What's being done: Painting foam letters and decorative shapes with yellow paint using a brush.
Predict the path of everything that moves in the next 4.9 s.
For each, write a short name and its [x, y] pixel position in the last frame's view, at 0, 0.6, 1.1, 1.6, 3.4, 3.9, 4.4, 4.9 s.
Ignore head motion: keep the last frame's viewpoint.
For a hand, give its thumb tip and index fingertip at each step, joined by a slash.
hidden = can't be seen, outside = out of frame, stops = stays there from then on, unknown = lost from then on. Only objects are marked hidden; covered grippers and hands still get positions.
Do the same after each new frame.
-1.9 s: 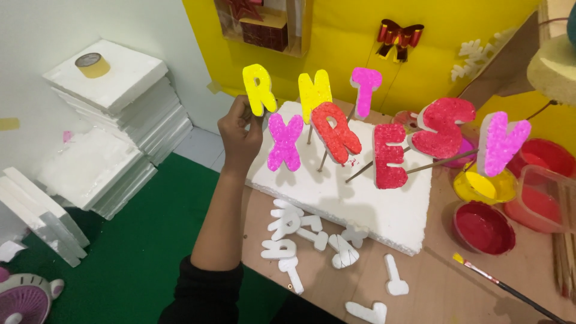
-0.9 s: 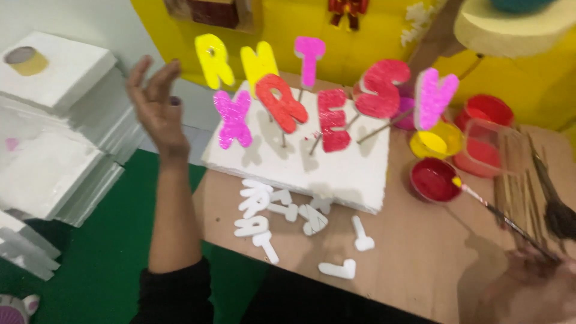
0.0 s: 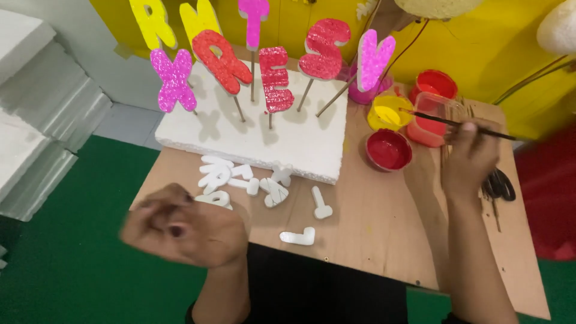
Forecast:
black-handled paintbrush: [455, 123] [423, 133] [451, 132] [445, 148] [410, 156] [410, 157] [397, 161] [395, 167]
left hand: [174, 223]/[155, 215] [206, 193]/[184, 183] [210, 188]/[197, 181] [217, 189]/[206, 181] unknown
right hand: [470, 126]/[465, 128] [426, 133]/[433, 130] [462, 133]/[457, 136] [451, 146]/[450, 152] [395, 200]/[397, 179] [392, 196]/[404, 173] [392, 194]/[395, 187] [388, 199]/[399, 182]

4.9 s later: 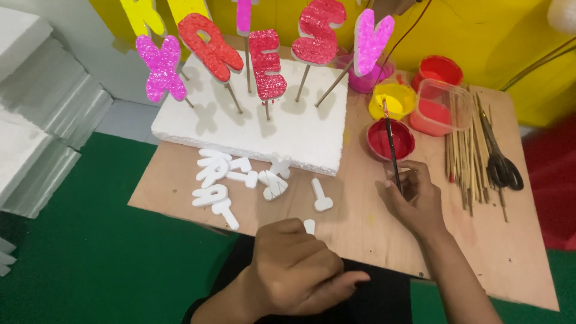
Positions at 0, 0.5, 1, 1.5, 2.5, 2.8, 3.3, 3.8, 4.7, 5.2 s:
white foam letter X: [280, 167] [280, 167] [280, 167] [280, 167] [283, 178] [284, 178] [278, 170] [260, 155] [288, 154] [296, 165]
white foam letter with pen marks: [273, 184] [273, 184] [273, 184] [276, 183] [281, 200] [281, 200] [281, 200] [281, 200] [281, 200] hidden
left hand: [368, 276]/[324, 275] [308, 227]/[288, 240] [277, 200]/[257, 190] [277, 199]/[263, 198] [291, 189]/[276, 169] [298, 188]/[275, 177] [291, 178]/[279, 176] [266, 167]/[261, 130] [291, 168]/[283, 129] [293, 192]/[312, 132]
right hand: [386, 183]/[397, 166] [396, 178]/[410, 157] [438, 171]/[460, 165] [329, 220]/[336, 207] [317, 230]/[314, 211] [319, 226]/[320, 210] [315, 227]/[315, 209] [328, 221]/[329, 208] [479, 158]/[482, 162] [506, 163]/[503, 173]

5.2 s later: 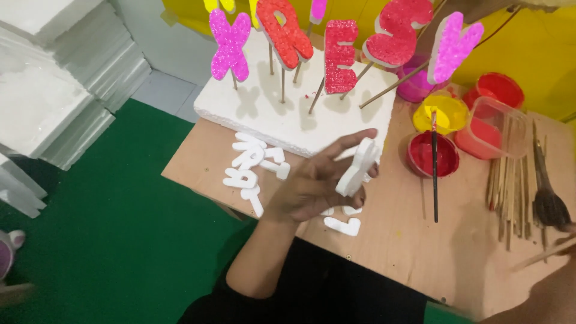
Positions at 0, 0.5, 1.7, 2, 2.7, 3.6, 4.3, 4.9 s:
white foam letter X: [357, 167] [382, 173] [350, 181] [351, 182] [358, 183] [398, 176] [387, 185] [378, 181]
wooden skewer: [549, 253] [525, 233] [429, 201] [423, 202] [423, 203] hidden hidden hidden
left hand: [345, 193]/[370, 134] [363, 196]/[394, 148] [344, 173]/[375, 152] [349, 172]/[381, 153] [356, 173]/[385, 157] [337, 174]/[375, 174] [429, 242]/[375, 114] [390, 232]/[359, 124]
right hand: [565, 200]/[559, 210] [529, 237]/[529, 219] [453, 202]/[461, 204] [454, 202]/[465, 208] [452, 202]/[462, 208] [427, 211]/[433, 201] [377, 202]/[381, 193] [478, 200]/[472, 169]

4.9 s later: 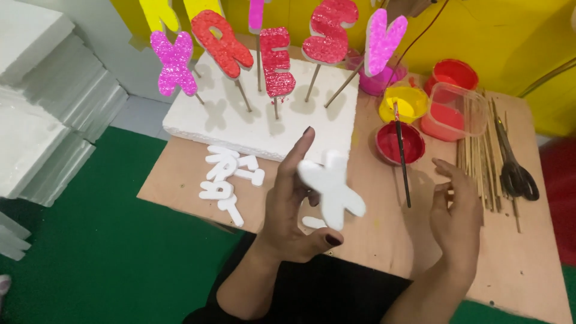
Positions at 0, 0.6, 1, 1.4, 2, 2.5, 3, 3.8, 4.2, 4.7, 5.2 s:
black-handled paintbrush: [402, 153] [398, 148] [416, 133] [424, 126] [431, 126] [420, 136] [443, 140] [454, 142] [441, 149] [454, 146] [445, 150]
white foam letter X: [331, 188] [319, 179] [323, 179] [322, 181] [322, 179] [322, 179] [324, 180] stops
left hand: [339, 238]/[307, 135] [331, 227]/[291, 126] [335, 225]/[301, 137] [334, 226]/[306, 148] [331, 222]/[304, 146] [332, 223]/[304, 146] [333, 224]/[306, 146] [333, 232]/[310, 150] stops
right hand: [445, 191]/[435, 161] [405, 185]/[392, 172] [420, 175]/[413, 158] [444, 174]/[434, 156] [448, 176]/[441, 157] [444, 176]/[434, 159] [456, 173]/[455, 155] [467, 174]/[472, 158] [456, 170]/[460, 155] [469, 174]/[468, 158] [460, 169]/[459, 156]

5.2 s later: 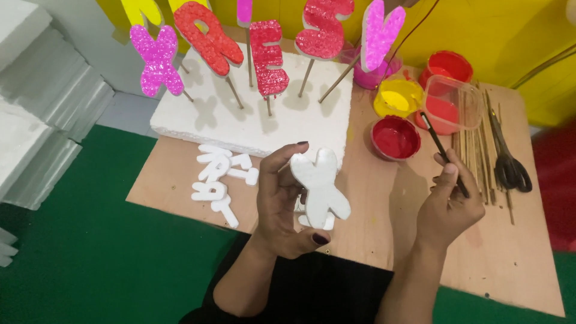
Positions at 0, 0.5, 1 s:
black-handled paintbrush: [440, 148] [455, 148] [445, 152]
right hand: [455, 166]/[453, 152] [477, 171]/[471, 159] [463, 168]/[458, 156]

